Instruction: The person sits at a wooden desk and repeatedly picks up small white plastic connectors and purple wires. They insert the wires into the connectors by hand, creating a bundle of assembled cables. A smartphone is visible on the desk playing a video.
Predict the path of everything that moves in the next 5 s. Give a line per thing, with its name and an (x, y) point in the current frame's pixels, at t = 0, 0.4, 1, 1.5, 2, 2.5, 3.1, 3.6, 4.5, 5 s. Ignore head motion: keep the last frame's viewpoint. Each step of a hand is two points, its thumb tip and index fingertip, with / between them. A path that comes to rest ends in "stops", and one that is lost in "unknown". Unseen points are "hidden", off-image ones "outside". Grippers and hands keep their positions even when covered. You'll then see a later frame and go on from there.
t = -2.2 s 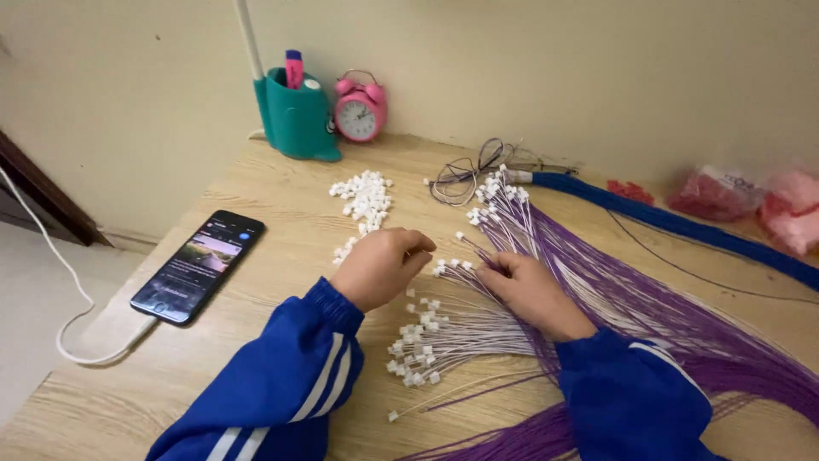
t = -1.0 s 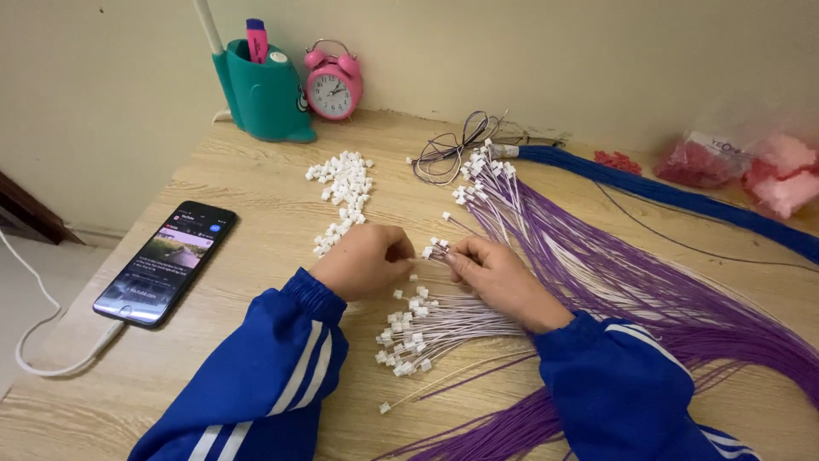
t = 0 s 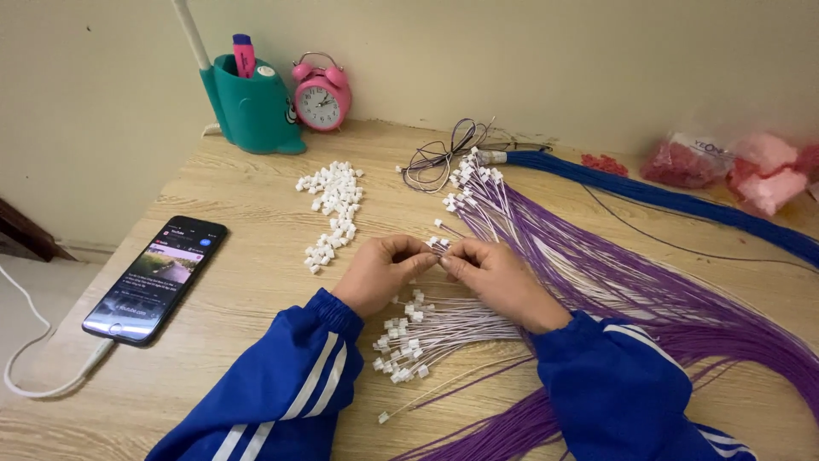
left hand: (436, 260)/(434, 254) (434, 258)/(433, 257) (426, 258)/(431, 241) (422, 251)/(427, 230) (423, 255)/(426, 232) (423, 255)/(424, 234) (429, 259)/(431, 238) (419, 250)/(422, 233) (427, 252)/(431, 247) (434, 254)/(434, 246)

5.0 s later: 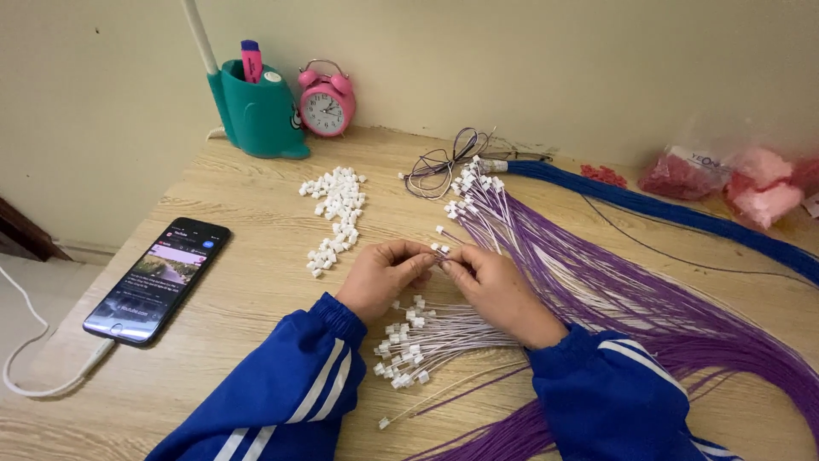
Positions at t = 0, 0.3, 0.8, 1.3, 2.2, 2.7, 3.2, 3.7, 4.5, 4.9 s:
right hand: (449, 266)/(446, 267) (446, 261)/(445, 263) (446, 268)/(446, 265) (445, 270)/(447, 268) (442, 273)/(449, 275) (442, 270)/(447, 271) (444, 263)/(437, 263) (452, 306)/(461, 305) (453, 272)/(453, 271) (452, 270)/(446, 274)

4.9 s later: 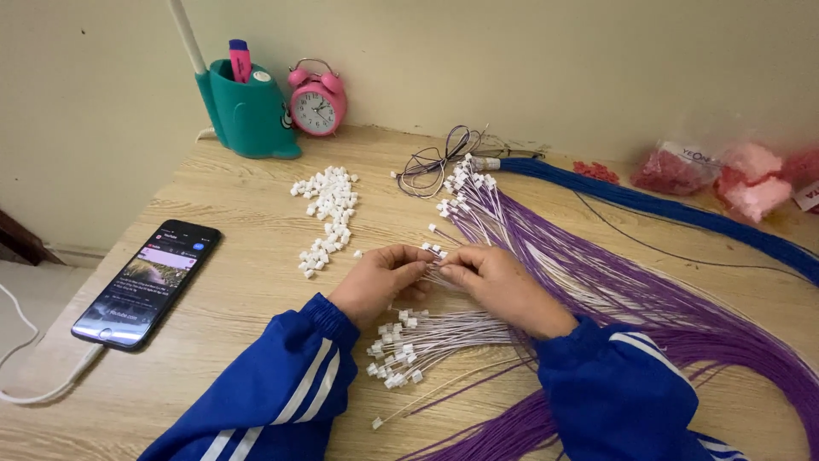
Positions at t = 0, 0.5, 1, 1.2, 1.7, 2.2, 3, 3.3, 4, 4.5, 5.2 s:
single purple wire: (468, 387) (468, 387) (468, 387) (468, 387) (468, 387) (468, 387) (468, 387) (468, 387) (468, 387) (425, 407) (422, 411)
right hand: (444, 268)/(439, 272) (449, 273)/(447, 269) (445, 272)/(445, 269) (446, 273)/(447, 270) (440, 276)/(448, 276) (442, 277)/(449, 279) (443, 268)/(443, 269) (462, 252)/(462, 252) (447, 297)/(447, 287) (451, 394)/(451, 403) (439, 396)/(445, 401)

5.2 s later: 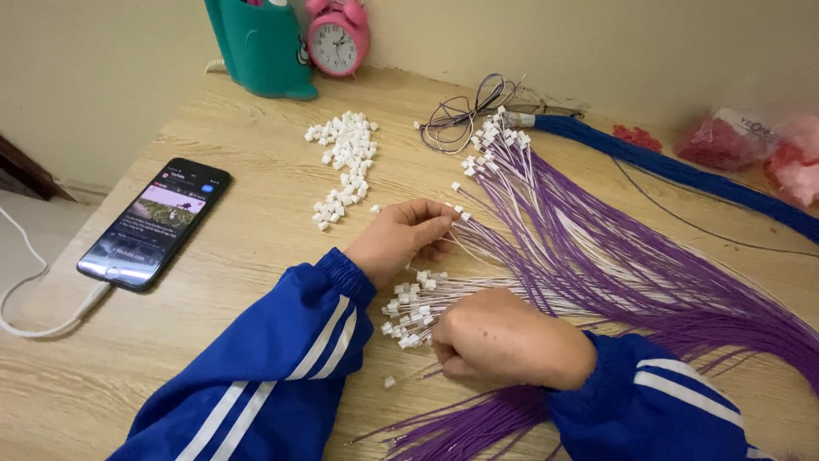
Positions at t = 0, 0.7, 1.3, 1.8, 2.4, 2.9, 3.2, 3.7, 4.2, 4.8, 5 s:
single purple wire: (435, 373) (473, 226) (468, 228) (468, 229) (467, 228) (467, 230) (465, 230) (466, 230) (459, 230) hidden hidden
right hand: (454, 359)/(460, 364) (481, 238)/(471, 238) (473, 236)/(469, 241) (475, 236)/(471, 244) (475, 242)/(470, 250) (470, 240)/(471, 248) (471, 241)/(469, 247) (469, 240)/(467, 249) (466, 237)/(464, 246) (506, 219)/(510, 216) (507, 249)/(512, 243)

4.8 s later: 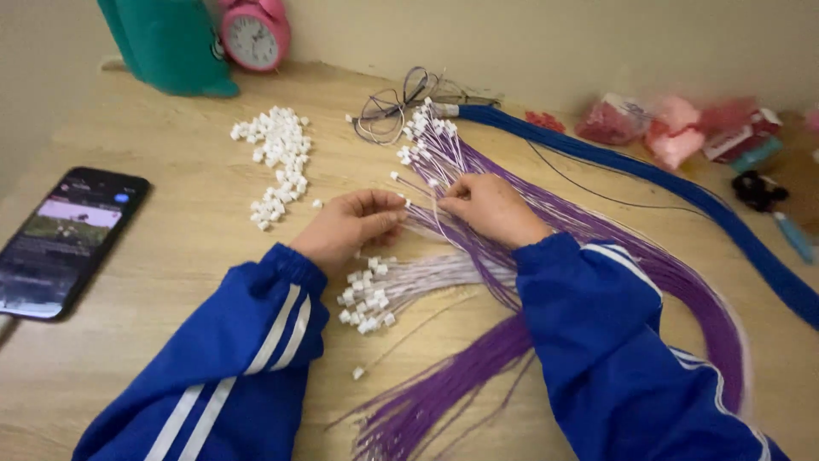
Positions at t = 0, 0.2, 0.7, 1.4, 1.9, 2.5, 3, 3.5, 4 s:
small bunch of wires with white connectors: (420, 210) (419, 211) (412, 225) (425, 214) (387, 215) (384, 218) (396, 213) (409, 202) (406, 206)
small bunch of purple wires: hidden hidden (410, 379) (424, 271) (412, 217) (397, 225) (419, 200) (428, 194) (431, 193)
left hand: (400, 221)/(401, 205) (395, 210)/(403, 195) (396, 214)/(406, 210) (404, 204)/(415, 194) (373, 173)/(404, 194) (373, 174)/(407, 195) (396, 183)/(410, 196) (406, 201)/(410, 205) (395, 210)/(402, 196)
right hand: (446, 203)/(449, 201) (449, 230)/(453, 224) (407, 392)/(407, 366) (441, 280)/(436, 287) (428, 224)/(440, 237) (410, 223)/(405, 236) (426, 203)/(417, 213) (421, 200)/(413, 205) (425, 199)/(419, 208)

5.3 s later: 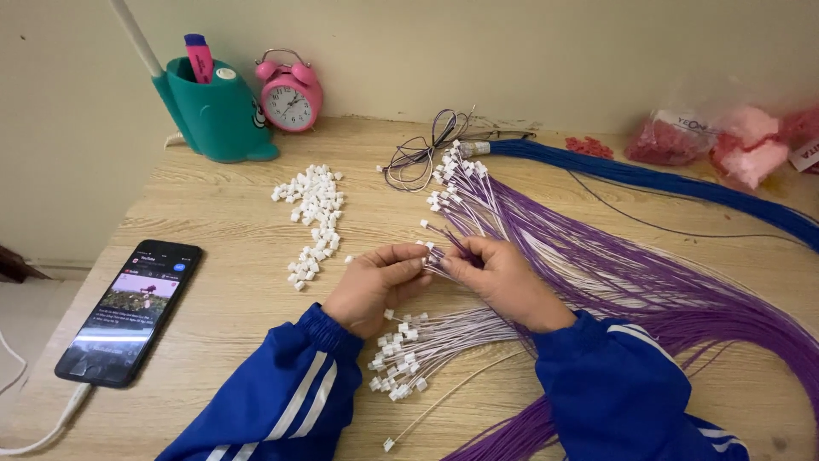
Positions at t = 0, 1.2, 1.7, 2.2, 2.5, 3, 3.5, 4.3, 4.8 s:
small bunch of purple wires: (461, 250) (467, 246) (467, 247) (457, 251) (454, 253) (461, 235) (444, 254) (447, 253) (452, 247)
right hand: (444, 264)/(445, 264) (450, 264)/(449, 263) (448, 263)/(450, 263) (443, 268)/(449, 268) (441, 267)/(446, 267) (462, 235)/(458, 243) (448, 262)/(437, 265) (444, 260)/(437, 267) (449, 259)/(445, 264)

